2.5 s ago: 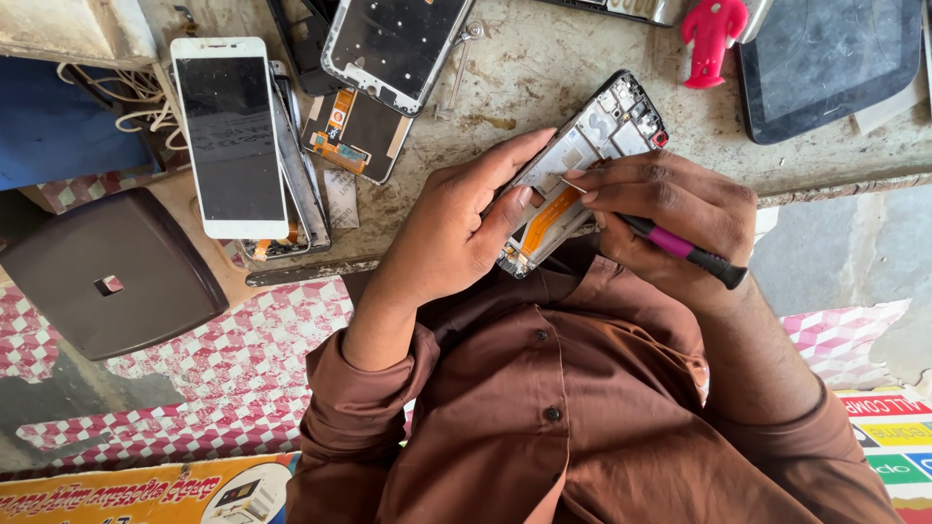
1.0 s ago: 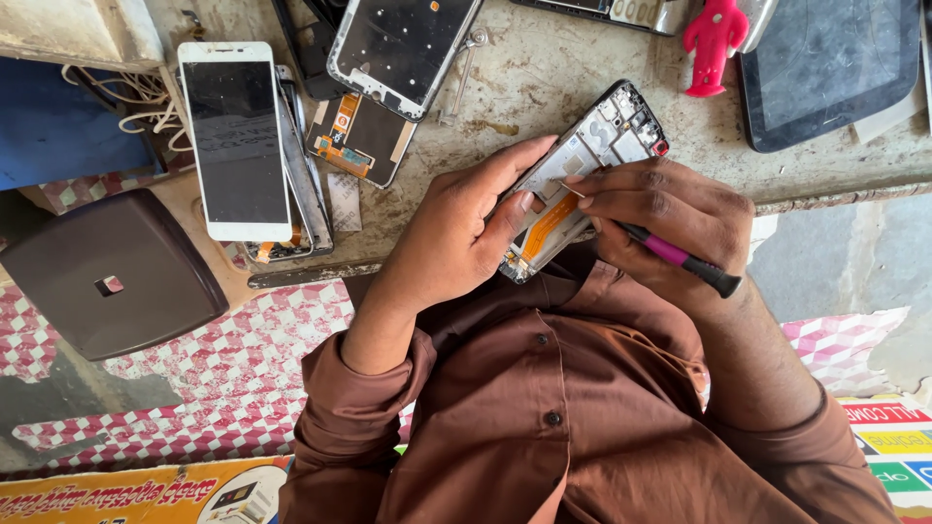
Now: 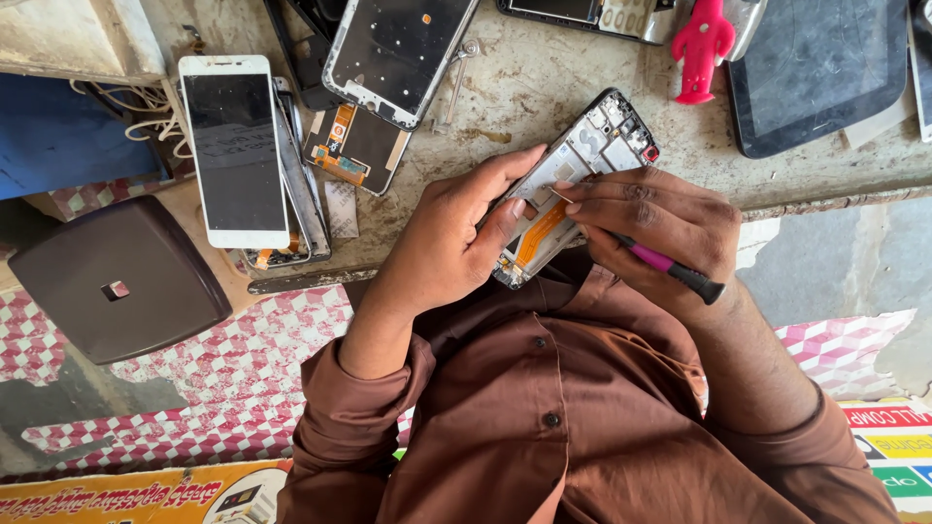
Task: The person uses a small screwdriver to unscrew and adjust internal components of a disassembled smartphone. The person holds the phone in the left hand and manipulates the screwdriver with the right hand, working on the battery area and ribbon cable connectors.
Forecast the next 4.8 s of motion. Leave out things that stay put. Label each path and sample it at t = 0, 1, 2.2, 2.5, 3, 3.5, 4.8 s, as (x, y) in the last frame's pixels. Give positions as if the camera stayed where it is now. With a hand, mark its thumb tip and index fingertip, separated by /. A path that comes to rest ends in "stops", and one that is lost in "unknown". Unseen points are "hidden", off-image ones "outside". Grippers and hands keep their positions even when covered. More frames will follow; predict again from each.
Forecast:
opened smartphone frame with orange ribbon cable: (572, 188) (571, 189) (568, 193) (568, 191) (568, 191) (567, 192) (553, 191)
small pink and black screwdriver: (648, 255) (653, 253) (647, 257) (644, 258) (647, 252) (650, 255) (672, 223)
left hand: (526, 204)/(540, 148) (523, 205)/(541, 149) (526, 208)/(541, 151) (523, 207)/(540, 151) (521, 207)/(538, 152) (525, 202)/(539, 147) (553, 230)/(538, 223)

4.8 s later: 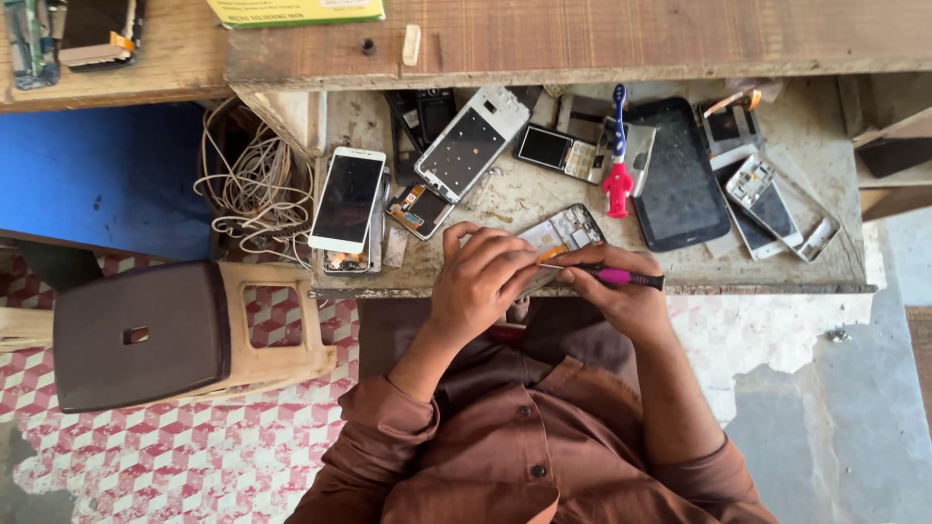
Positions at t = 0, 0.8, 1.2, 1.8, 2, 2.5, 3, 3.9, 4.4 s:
small pink and black screwdriver: (610, 274) (649, 264) (637, 267) (602, 285) (592, 282) (585, 275) (592, 275) (591, 276) (599, 274)
left hand: (540, 270)/(534, 256) (296, 258)/(300, 267) (344, 261)/(319, 243) (535, 301)/(507, 226) (532, 298)/(508, 228) (537, 298)/(514, 239) (535, 300)/(517, 245) (535, 299)/(519, 251) (533, 302)/(517, 253)
right hand: (561, 275)/(563, 261) (621, 261)/(603, 245) (601, 251)/(592, 234) (562, 274)/(563, 258) (561, 269)/(559, 252) (549, 264)/(547, 248) (556, 260)/(557, 244) stops

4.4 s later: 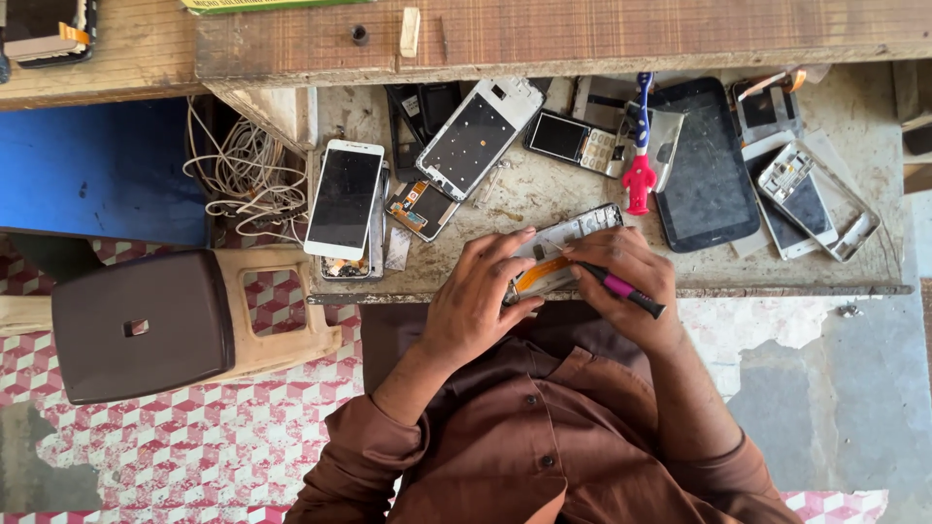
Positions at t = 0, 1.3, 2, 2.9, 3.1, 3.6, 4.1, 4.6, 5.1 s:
opened smartphone frame with orange ribbon cable: (558, 256) (561, 249) (548, 243) (560, 243) (559, 244) (557, 248) (564, 246) (562, 236) (563, 230)
small pink and black screwdriver: (615, 284) (620, 262) (617, 275) (613, 270) (611, 277) (608, 282) (601, 290) (598, 284) (582, 284)
left hand: (542, 310)/(526, 260) (545, 296)/(528, 218) (531, 278)/(518, 206) (536, 234)/(529, 220) (535, 233)/(530, 217) (532, 227)/(540, 217) (541, 231)/(544, 219) (534, 233)/(533, 218) (531, 233)/(526, 214)
right hand: (572, 269)/(572, 251) (577, 257)/(571, 238) (580, 263)/(574, 244) (581, 252)/(583, 237) (578, 255)/(580, 242) (580, 259)/(580, 248) (576, 267)/(573, 254) (571, 254)/(569, 238) (559, 260)/(556, 245)

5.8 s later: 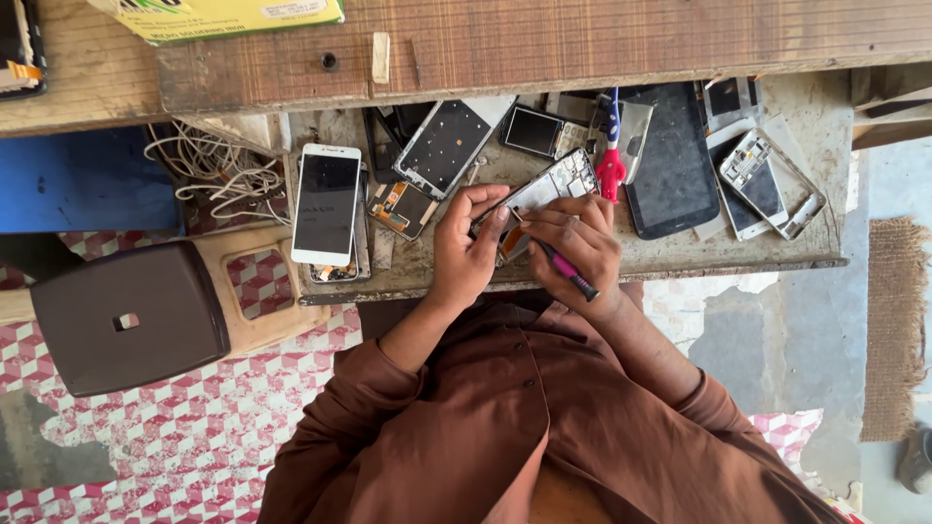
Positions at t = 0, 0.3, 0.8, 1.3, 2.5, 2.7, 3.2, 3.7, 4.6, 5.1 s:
small pink and black screwdriver: (561, 263) (564, 260) (564, 260) (567, 258) (572, 255) (574, 251) (573, 257) (579, 253) (567, 264) (584, 257)
right hand: (536, 241)/(530, 227) (537, 234)/(535, 221) (539, 231)/(535, 217) (541, 230)/(538, 214) (542, 228)/(541, 213) (543, 223)/(543, 208) (540, 227)/(538, 218) (548, 226)/(548, 213) (540, 239)/(536, 232) (556, 232)/(551, 222)

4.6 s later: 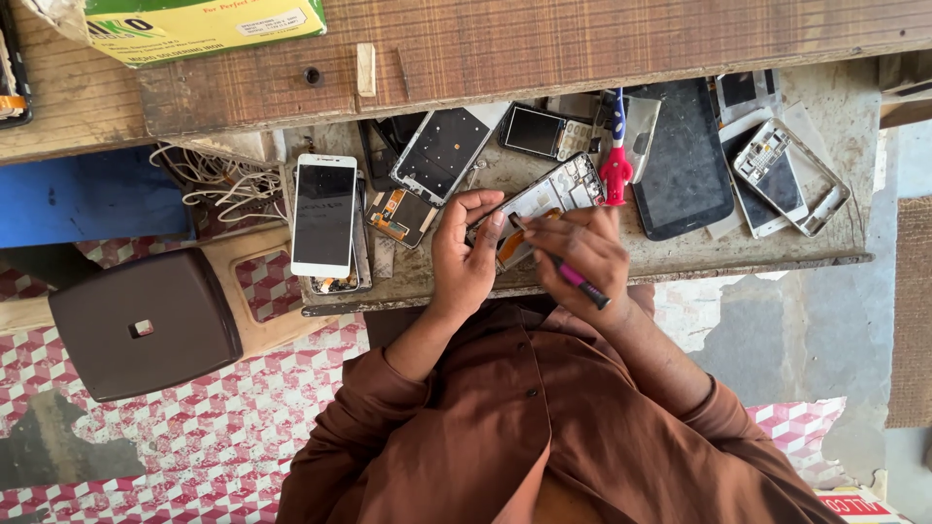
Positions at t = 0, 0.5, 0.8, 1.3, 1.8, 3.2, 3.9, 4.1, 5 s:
opened smartphone frame with orange ribbon cable: (537, 211) (540, 205) (538, 204) (526, 207) (521, 235) (513, 248) (515, 233) (526, 224) (495, 230)
small pink and black screwdriver: (568, 272) (585, 265) (584, 262) (629, 257) (593, 259) (590, 253) (607, 266) (635, 270) (550, 295)
left hand: (501, 214)/(495, 197) (498, 213)/(501, 185) (499, 214)/(504, 187) (493, 216)/(489, 187) (525, 244)/(533, 231) (501, 230)/(510, 238) (492, 230)/(503, 228) (498, 226)/(507, 227) (461, 207)/(524, 191)
right hand: (540, 246)/(534, 240) (556, 239)/(550, 231) (556, 235)/(549, 228) (607, 245)/(603, 211) (551, 236)/(557, 223) (565, 243)/(569, 199) (581, 267)/(616, 208) (627, 278)/(648, 206) (517, 277)/(511, 259)

